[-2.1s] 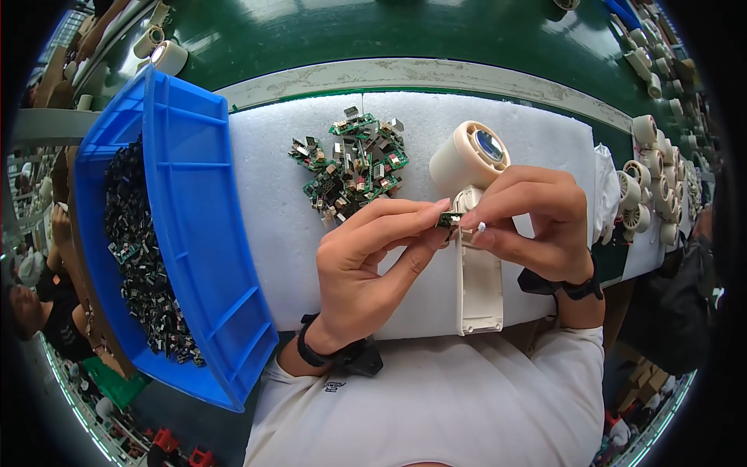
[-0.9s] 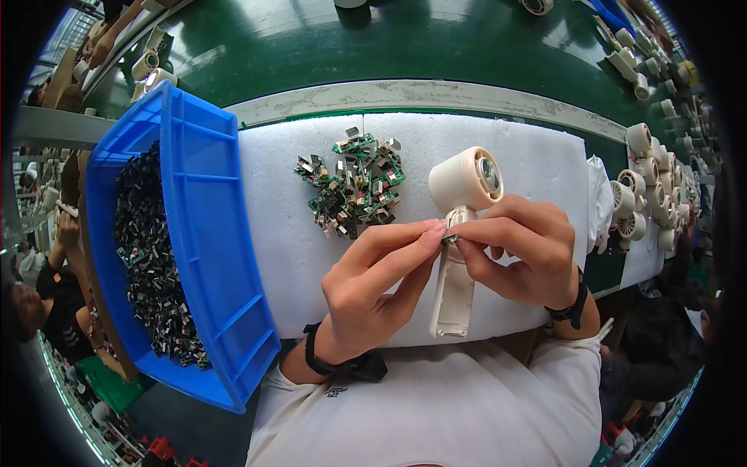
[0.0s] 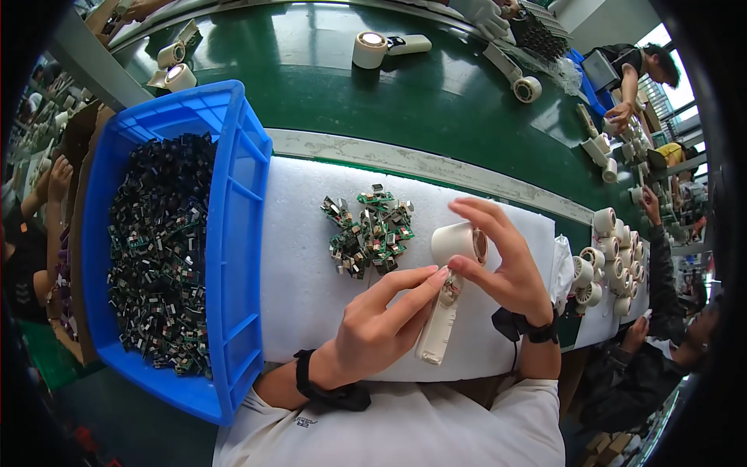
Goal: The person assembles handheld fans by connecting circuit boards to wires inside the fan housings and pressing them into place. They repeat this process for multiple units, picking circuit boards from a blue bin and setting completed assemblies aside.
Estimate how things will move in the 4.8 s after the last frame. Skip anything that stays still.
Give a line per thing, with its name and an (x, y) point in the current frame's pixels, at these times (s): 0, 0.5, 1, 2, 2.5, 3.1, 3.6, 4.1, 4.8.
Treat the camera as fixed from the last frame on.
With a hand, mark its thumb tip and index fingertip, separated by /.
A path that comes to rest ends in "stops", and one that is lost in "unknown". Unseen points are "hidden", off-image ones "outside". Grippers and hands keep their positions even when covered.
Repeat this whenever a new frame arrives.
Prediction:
cream handheld fan housing: (449, 274) (395, 82) stops
cream handheld fan housing: (518, 79) (518, 79) (507, 72) (527, 121) (513, 115) (469, 263) (469, 250) (462, 266) (459, 269)
small green circuit board: hidden hidden (422, 256) (424, 292) (420, 283) (419, 289) (438, 329) (422, 305) (420, 312)
left hand: (427, 296)/(447, 278) (394, 263)/(403, 241) (411, 273)/(419, 255) (431, 298)/(420, 285) (434, 292)/(419, 276) (427, 299)/(425, 278) (444, 339)/(447, 321) (431, 312)/(424, 289) (429, 316)/(422, 301)
right hand: (460, 249)/(462, 204) (493, 90)/(492, 94) (514, 78)/(536, 80) (512, 164)/(520, 147) (520, 124)/(530, 112) (473, 307)/(452, 274) (452, 278)/(445, 259) (445, 293)/(448, 280) (441, 295)/(440, 280)

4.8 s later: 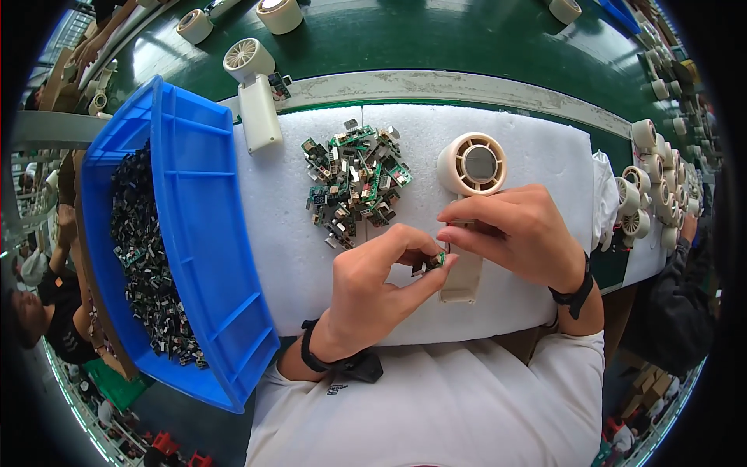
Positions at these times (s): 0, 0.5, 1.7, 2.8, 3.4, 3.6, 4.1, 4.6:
cream handheld fan housing: (467, 204) (467, 204) (467, 204) (472, 203) (466, 211) (479, 208) (483, 207) (474, 216)
small green circuit board: (431, 263) hidden (413, 238) (411, 238) (390, 237) (393, 233) (410, 216) (414, 221)
right hand: (455, 239)/(451, 220) (459, 239)/(447, 227) (452, 239)/(436, 222) (457, 232)/(453, 225) (435, 238)/(447, 233) (443, 234)/(452, 228) (440, 232)/(446, 223) (439, 238)/(445, 228)

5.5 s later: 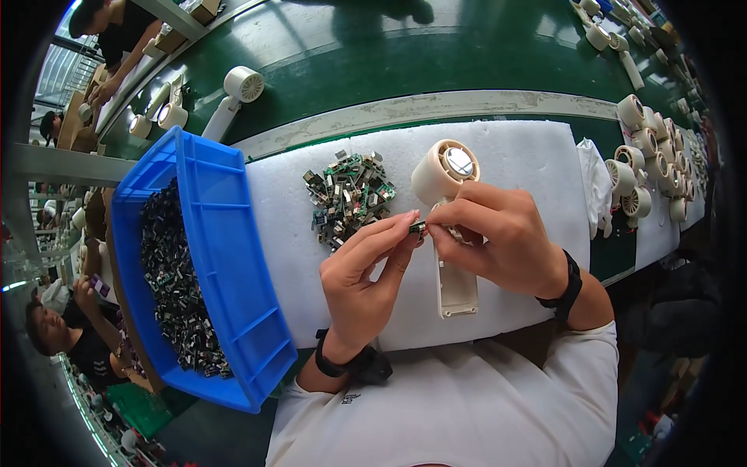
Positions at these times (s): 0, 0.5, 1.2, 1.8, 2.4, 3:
cream handheld fan housing: (452, 210) (441, 217) (438, 219) (445, 218) stops
small green circuit board: (418, 226) (422, 220) (414, 220) (420, 225) (422, 226) (439, 232)
left hand: (411, 243)/(412, 215) (411, 235)/(415, 210) (409, 237)/(405, 208) (416, 244)/(412, 210) (417, 246)/(416, 212) (419, 247)/(431, 221)
right hand: (438, 231)/(438, 226) (438, 228)/(435, 219) (448, 246)/(430, 233) (446, 231)/(441, 216) (450, 239)/(441, 229) (461, 232)/(444, 223)

